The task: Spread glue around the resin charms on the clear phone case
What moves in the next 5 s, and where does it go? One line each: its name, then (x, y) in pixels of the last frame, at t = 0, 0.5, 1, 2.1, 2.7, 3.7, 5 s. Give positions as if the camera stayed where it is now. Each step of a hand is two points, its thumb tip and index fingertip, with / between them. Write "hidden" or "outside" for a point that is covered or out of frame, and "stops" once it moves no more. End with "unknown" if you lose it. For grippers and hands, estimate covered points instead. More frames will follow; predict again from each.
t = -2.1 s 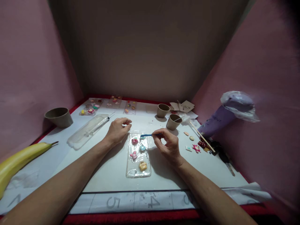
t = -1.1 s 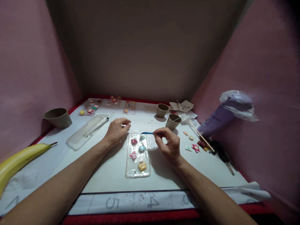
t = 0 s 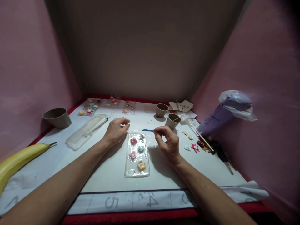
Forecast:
blue plastic spatula: (151, 131) (155, 130) (155, 131) (155, 130) (159, 127) (166, 117) (155, 131)
right hand: (157, 133)/(155, 132) (159, 131)/(159, 129) (159, 132)/(158, 131) (160, 132)/(160, 131) (163, 126)/(164, 126) (173, 117)/(175, 116) (161, 129)/(163, 129)

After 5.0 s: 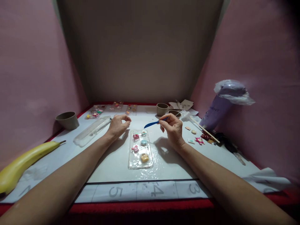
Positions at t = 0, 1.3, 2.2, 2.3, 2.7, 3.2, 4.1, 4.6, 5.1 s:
left hand: (129, 121)/(130, 122) (137, 135)/(135, 131) (139, 137)/(135, 133) stops

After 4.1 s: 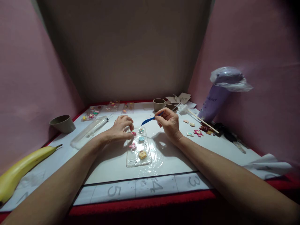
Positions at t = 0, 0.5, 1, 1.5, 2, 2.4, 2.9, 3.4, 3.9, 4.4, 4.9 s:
blue plastic spatula: (151, 119) (151, 119) (151, 119) (151, 119) (152, 119) (152, 119) (152, 119) (152, 119) (151, 113) (159, 152) (157, 165)
dark pink resin charm: (134, 134) (134, 134) (134, 134) (134, 134) (134, 134) (134, 134) (134, 133) (134, 130) (131, 124) stops
left hand: (136, 136)/(132, 132) (136, 136)/(132, 132) (135, 136)/(132, 132) (136, 137)/(133, 132) (134, 137)/(133, 132) (134, 136)/(133, 133) (134, 135)/(132, 132) (134, 132)/(131, 131) (132, 126)/(130, 125) stops
right hand: (156, 116)/(157, 116) (156, 116)/(157, 116) (156, 116)/(157, 116) (156, 116)/(157, 116) (156, 117)/(157, 116) (156, 117)/(157, 116) (156, 116)/(157, 116) (156, 116)/(157, 116) (157, 111)/(159, 111) (172, 154)/(169, 154) (170, 166)/(164, 172)

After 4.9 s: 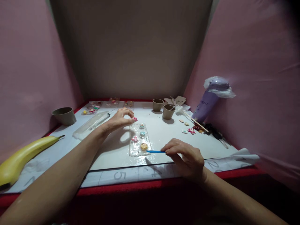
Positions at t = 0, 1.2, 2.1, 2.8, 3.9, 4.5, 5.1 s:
blue plastic spatula: (159, 152) (157, 150) (158, 135) (161, 138) (153, 136) (153, 136) hidden
right hand: (170, 153)/(167, 155) (168, 152)/(164, 155) (171, 143)/(160, 138) (173, 146)/(164, 141) (147, 145)/(143, 141) (142, 145)/(142, 144) (142, 144)/(142, 143)

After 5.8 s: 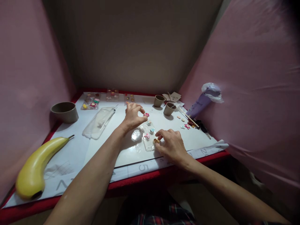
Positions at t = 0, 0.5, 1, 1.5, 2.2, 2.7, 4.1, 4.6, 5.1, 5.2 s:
dark pink resin charm: (147, 115) (147, 115) (147, 115) (147, 115) (147, 116) (146, 115) (142, 111) (142, 112) (154, 125) (156, 135)
yellow resin charm: (156, 141) (156, 142) (156, 142) (156, 142) (156, 141) (155, 130) (144, 125) stops
left hand: (146, 116)/(144, 115) (146, 117)/(144, 115) (146, 116)/(144, 115) (146, 117)/(144, 115) (146, 117)/(145, 116) (145, 116)/(143, 115) (142, 113)/(140, 112) (142, 113)/(140, 112) (154, 127)/(153, 125) (155, 136)/(155, 134)
right hand: (157, 140)/(156, 137) (158, 140)/(157, 135) (157, 141)/(155, 136) (157, 141)/(156, 137) (159, 141)/(158, 136) (156, 130)/(158, 124) (153, 122)/(147, 121) (159, 120)/(150, 119) (168, 116)/(162, 114) (168, 117)/(161, 115)

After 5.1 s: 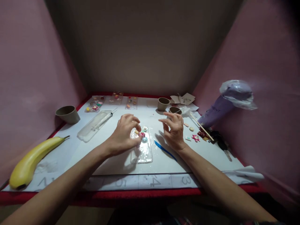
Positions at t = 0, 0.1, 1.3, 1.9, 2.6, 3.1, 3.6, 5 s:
dark pink resin charm: (142, 134) (142, 147) (146, 153) stops
left hand: (141, 137)/(141, 134) (140, 148)/(141, 145) (144, 154)/(144, 152) stops

